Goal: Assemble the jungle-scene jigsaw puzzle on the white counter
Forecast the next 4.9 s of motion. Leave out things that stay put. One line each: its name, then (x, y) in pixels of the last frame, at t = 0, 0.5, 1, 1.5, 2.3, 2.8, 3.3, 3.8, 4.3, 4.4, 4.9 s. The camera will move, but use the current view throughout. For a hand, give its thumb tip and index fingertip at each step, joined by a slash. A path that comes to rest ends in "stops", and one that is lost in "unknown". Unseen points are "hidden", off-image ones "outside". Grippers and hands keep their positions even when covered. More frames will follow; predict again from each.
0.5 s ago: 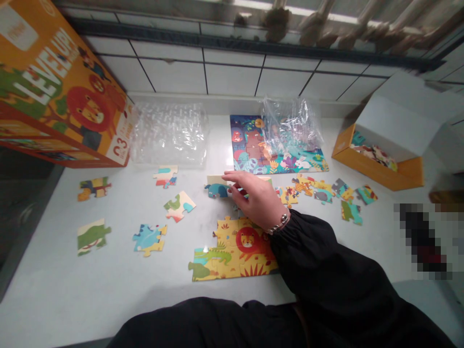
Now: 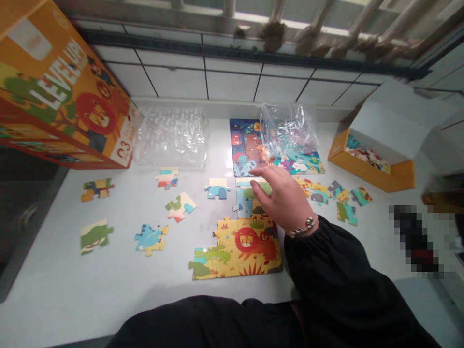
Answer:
blue puzzle piece with cream edge: (218, 189) (218, 189) (221, 189) (221, 191) (228, 192) stops
pink, red and cream puzzle piece: (167, 178) (167, 178) (167, 178) (167, 178) (167, 178) (167, 178) (170, 178) (197, 188) (227, 207) stops
right hand: (253, 183)/(249, 177) (261, 200)/(260, 202) (251, 190)/(249, 192) (249, 187)/(247, 189) (251, 189)/(239, 190) (251, 190)/(239, 189) (251, 191)/(241, 185) (252, 191)/(243, 185) (248, 195)/(241, 192) (247, 198)/(240, 194) (247, 199)/(241, 196)

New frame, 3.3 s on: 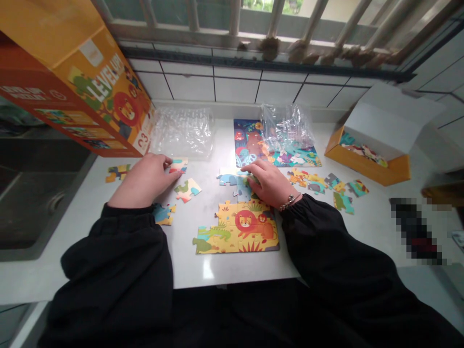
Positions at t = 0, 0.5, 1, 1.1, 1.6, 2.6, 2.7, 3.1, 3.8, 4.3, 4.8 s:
pink, red and cream puzzle piece: (178, 166) (202, 170) (228, 191) (228, 191) (224, 187) (189, 167) stops
blue and yellow puzzle piece: (164, 214) (164, 214) (164, 214) (164, 214) (164, 214) (164, 214) (164, 214) (164, 214) (174, 210) (233, 190) (231, 194)
left hand: (180, 171)/(170, 167) (206, 174)/(189, 172) (223, 193)/(222, 185) (223, 193)/(221, 186) (223, 180)/(218, 181) (173, 160)/(170, 154) (172, 159)/(169, 153) (144, 169)/(149, 167) (171, 219)/(166, 203) (231, 181)/(234, 180) (228, 187)/(231, 186)
right hand: (250, 178)/(241, 173) (250, 178)/(243, 172) (247, 181)/(241, 178) (246, 184)/(240, 180) (246, 185)/(241, 182) (264, 169)/(259, 169) (271, 164)/(265, 164) (271, 164)/(266, 163) (264, 170)/(259, 171) (260, 172)/(256, 174) (257, 175)/(253, 176)

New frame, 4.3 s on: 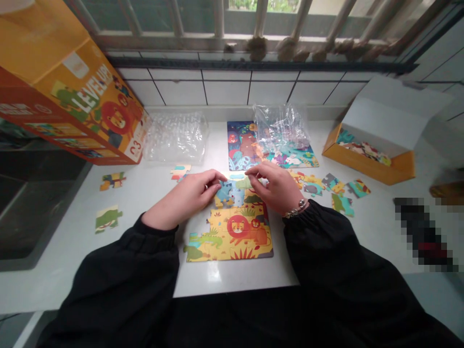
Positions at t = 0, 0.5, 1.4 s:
left hand: (221, 186)/(226, 184) (220, 192)/(223, 190) (227, 207)/(226, 192)
right hand: (252, 176)/(247, 177) (249, 179)/(245, 180) (245, 184)/(242, 186)

